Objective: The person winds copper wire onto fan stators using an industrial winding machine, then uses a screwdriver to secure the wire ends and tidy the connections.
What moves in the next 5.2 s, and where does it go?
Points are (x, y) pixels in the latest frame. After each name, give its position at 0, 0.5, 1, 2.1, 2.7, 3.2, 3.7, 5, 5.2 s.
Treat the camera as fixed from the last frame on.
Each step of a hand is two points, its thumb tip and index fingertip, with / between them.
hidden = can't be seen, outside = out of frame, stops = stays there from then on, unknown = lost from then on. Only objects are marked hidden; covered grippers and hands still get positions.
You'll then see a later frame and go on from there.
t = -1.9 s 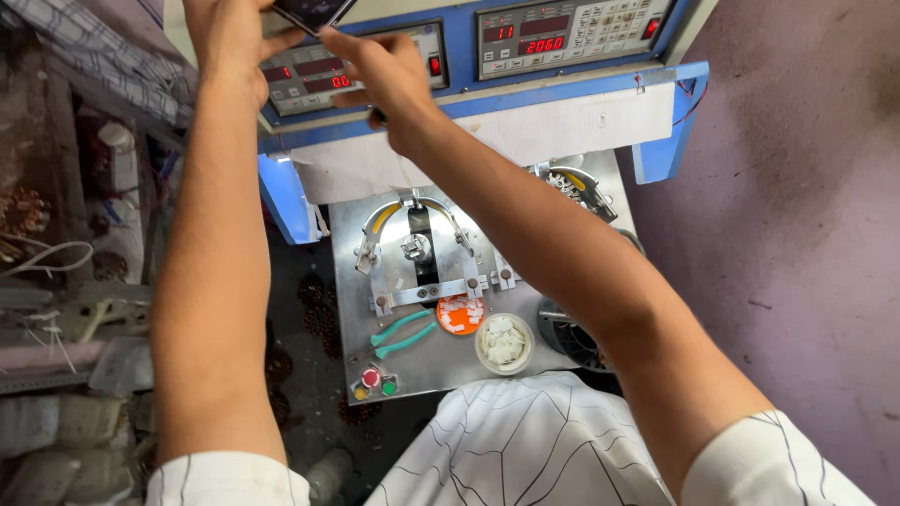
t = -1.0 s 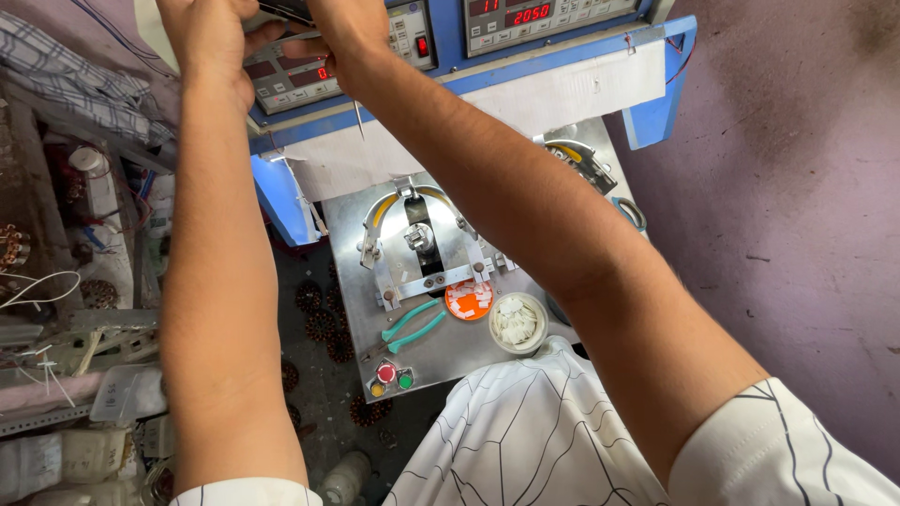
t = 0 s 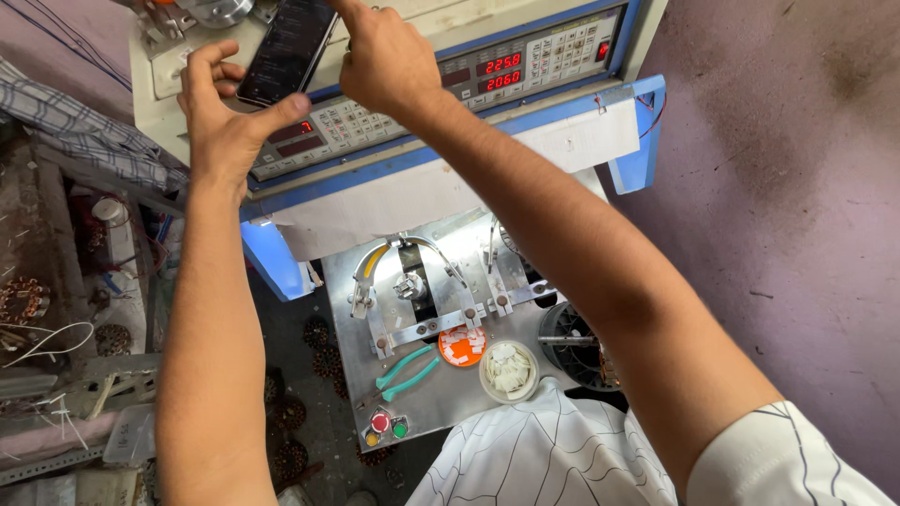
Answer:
green-handled screwdriver: (356, 79) (358, 20) (379, 36) (371, 50) (539, 167) (711, 287) (690, 396) (668, 355) (653, 353)
copper-wound stator with shaft: (605, 351) (605, 351) (605, 351) (605, 351) (605, 351) (605, 351) (611, 378) (620, 373) (618, 376)
black smartphone: (288, 51) (299, 51) (305, 60) (304, 66) (304, 64) hidden hidden hidden hidden
left hand: (304, 115)/(235, 49) (324, 125)/(247, 44) (334, 123)/(259, 50) (324, 124)/(256, 56) (324, 120)/(250, 58) (421, 222)/(382, 204) (622, 428)/(616, 336) (600, 380)/(613, 357) (601, 378)/(612, 355)
right hand: (362, 55)/outside (361, 56)/(328, 28) (381, 51)/(341, 38) (369, 63)/(354, 44) (398, 62)/(376, 45) (726, 270)/(751, 260) (659, 390)/(731, 380) (642, 359)/(684, 332) (633, 365)/(663, 335)

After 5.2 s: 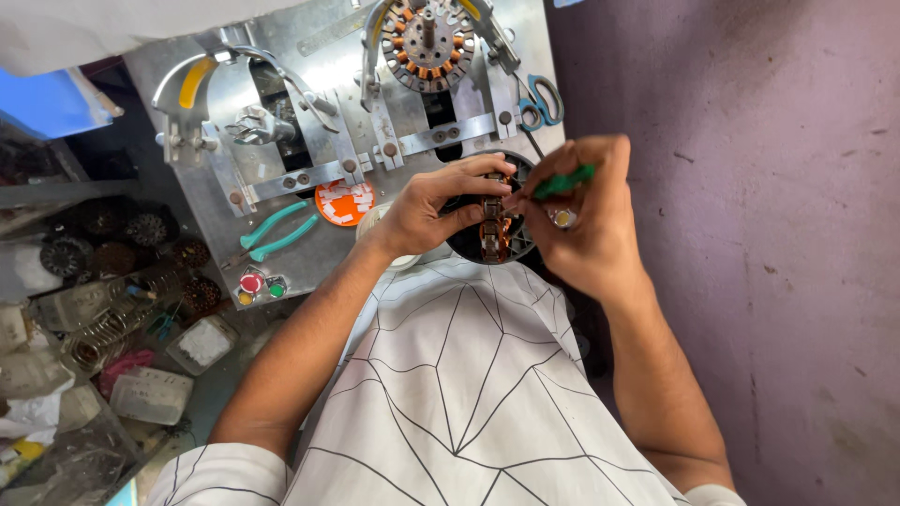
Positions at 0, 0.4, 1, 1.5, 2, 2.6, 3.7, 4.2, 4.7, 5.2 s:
green-handled screwdriver: (554, 187) (650, 195) (597, 242) (585, 243) (521, 244) (557, 259) (534, 255) (533, 253) (552, 248) (554, 247)
copper-wound stator with shaft: (495, 221) (466, 205) (466, 205) (466, 205) (466, 205) (501, 212) (508, 216) (508, 213) (522, 204) (522, 204)
copper-wound stator with shaft: (427, 45) (427, 45) (427, 45) (427, 45) (427, 45) (427, 45) (427, 45) (427, 45) (452, 36) (444, 46)
small white insulation piece: hidden hidden hidden hidden (464, 225) (517, 231) hidden (517, 224) (532, 218) (531, 213)
left hand: (491, 215)/(508, 187) (394, 228)/(391, 224) (347, 201)/(341, 189) (339, 189)/(340, 184) (457, 236)/(451, 216) (484, 237)/(488, 200) (499, 235)/(521, 203) (490, 202)/(511, 167) (474, 85)/(470, 58) (478, 100)/(479, 72)
right hand: (529, 200)/(571, 163) (606, 187)/(689, 202) (595, 209)/(628, 201) (596, 208)/(606, 176) (475, 235)/(477, 221) (523, 239)/(529, 230) (516, 237)/(520, 225) (514, 239)/(521, 224) (532, 228)/(539, 217) (531, 225)/(536, 210)

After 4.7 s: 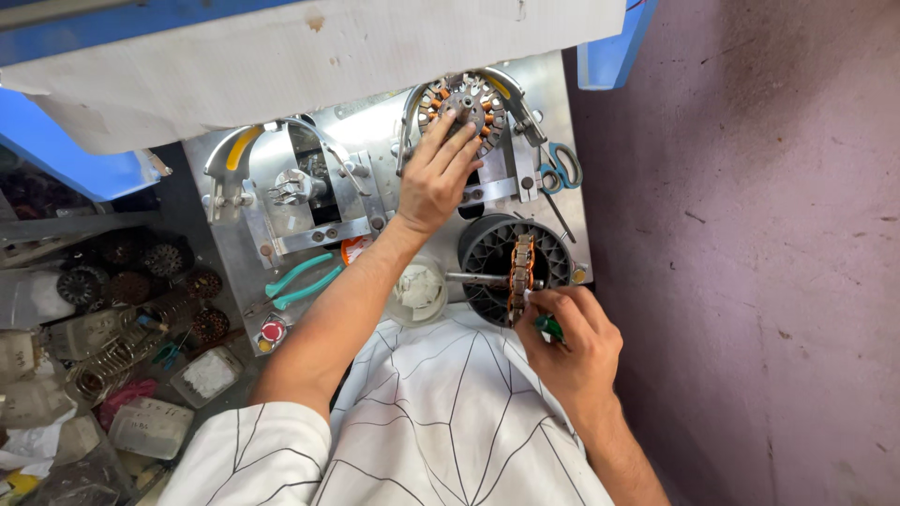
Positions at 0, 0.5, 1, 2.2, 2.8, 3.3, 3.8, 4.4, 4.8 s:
green-handled screwdriver: (547, 326) (548, 327) (520, 334) (563, 292) (611, 307) (591, 319) (562, 306) (579, 350) (570, 331)
copper-wound stator with shaft: (522, 278) (522, 278) (506, 290) (514, 299) (516, 294) (532, 296) (530, 300) (516, 285) (519, 296)
small white insulation piece: (529, 295) (527, 291) (507, 296) hidden hidden hidden hidden hidden hidden
left hand: (479, 159)/(476, 137) (482, 178)/(484, 153) (492, 297)/(510, 277) (495, 320)/(519, 272) (518, 356)/(531, 246) (523, 348)/(540, 248) (522, 353)/(541, 253) (522, 338)/(536, 256) (510, 306)/(534, 271)
right hand: (529, 304)/(535, 296) (528, 301)/(532, 290) (506, 311)/(509, 301) (521, 303)/(528, 295) (621, 302)/(656, 282) (554, 305)/(641, 310) (538, 303)/(601, 281) (551, 325)/(621, 356) (544, 311)/(594, 335)

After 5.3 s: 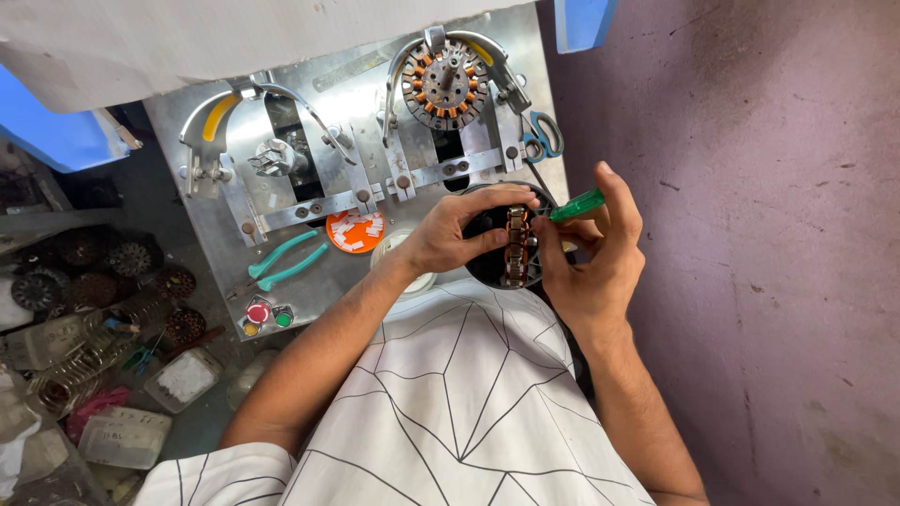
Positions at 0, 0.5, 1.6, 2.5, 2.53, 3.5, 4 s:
green-handled screwdriver: (567, 211) (586, 208) (633, 268) (591, 281) (590, 281) (548, 295) (575, 284)
small white insulation piece: hidden hidden hidden hidden hidden (494, 275) (532, 249)
left hand: (512, 237)/(529, 196) (510, 235)/(525, 195) (406, 272)/(411, 258) (335, 229)/(327, 218) (335, 229)/(327, 219) (488, 274)/(483, 261) (499, 246)/(516, 204)
right hand: (548, 220)/(608, 177) (559, 219)/(614, 155) (614, 253)/(672, 235) (579, 255)/(610, 237) (579, 255)/(611, 237) (505, 274)/(508, 263) (537, 257)/(545, 249)

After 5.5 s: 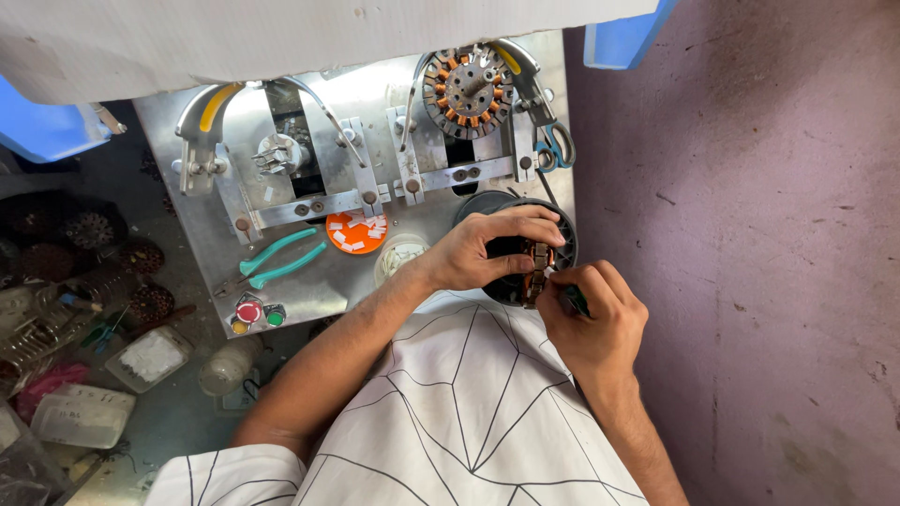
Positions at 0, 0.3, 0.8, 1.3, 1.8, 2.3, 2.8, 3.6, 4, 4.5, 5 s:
green-handled screwdriver: (575, 298) (577, 292) (599, 269) (583, 259) (588, 261) (612, 280) (617, 318) (623, 313) (617, 250) (737, 323) (633, 301)
copper-wound stator with shaft: (537, 267) (538, 268) (539, 268) (529, 270) (531, 260) (526, 253) (530, 255) (527, 262) (526, 264) (519, 242) (519, 242)
left hand: (535, 270)/(555, 241) (534, 274)/(557, 244) (535, 273)/(558, 237) (525, 289)/(563, 229) (538, 316)/(570, 222) (547, 316)/(564, 204) (533, 288)/(563, 229) (531, 272)/(556, 247) (535, 271)/(555, 250) (437, 252)/(431, 249) (413, 272)/(418, 260)
right hand: (549, 280)/(556, 277) (549, 280)/(556, 271) (557, 278)/(556, 266) (541, 273)/(547, 264) (542, 261)/(553, 253) (630, 274)/(653, 249) (586, 298)/(646, 328) (590, 292)/(652, 316) (586, 258)/(644, 234) (695, 289)/(766, 334) (609, 291)/(667, 287)

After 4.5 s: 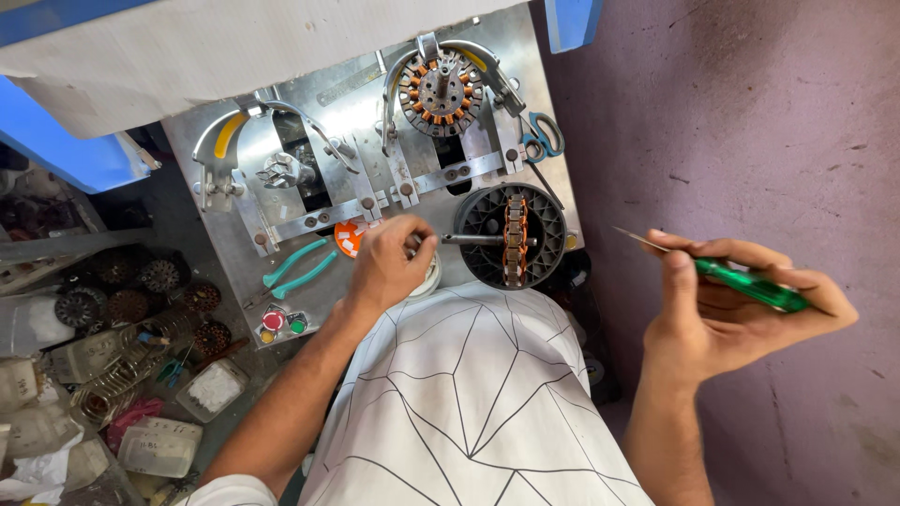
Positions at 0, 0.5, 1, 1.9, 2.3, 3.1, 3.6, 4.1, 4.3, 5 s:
green-handled screwdriver: (720, 273) (620, 268) (631, 267) (534, 293) (535, 290) (552, 114) (559, 40) (577, 125) (583, 157) (605, 261)
copper-wound stator with shaft: (440, 93) (440, 93) (440, 93) (440, 93) (440, 93) (440, 93) (440, 93) (447, 74) (451, 74) (445, 87)
small white insulation piece: hidden hidden hidden (480, 268) (484, 276) (435, 201) hidden hidden hidden hidden
left hand: (430, 244)/(425, 241) (417, 269)/(422, 258) (356, 235)/(349, 228) (474, 271)/(472, 260) (476, 273)/(474, 272) (429, 196)/(436, 196) (431, 148)/(441, 149) (474, 103)/(420, 70) (478, 105)/(436, 83) (357, 244)/(359, 220)
right hand: (674, 243)/(751, 280) (595, 260)/(653, 249) (609, 255)/(665, 252) (483, 275)/(493, 265) (498, 277)/(502, 268) (560, 231)/(563, 231) (534, 40)/(539, 41) outside outside (555, 243)/(562, 229)

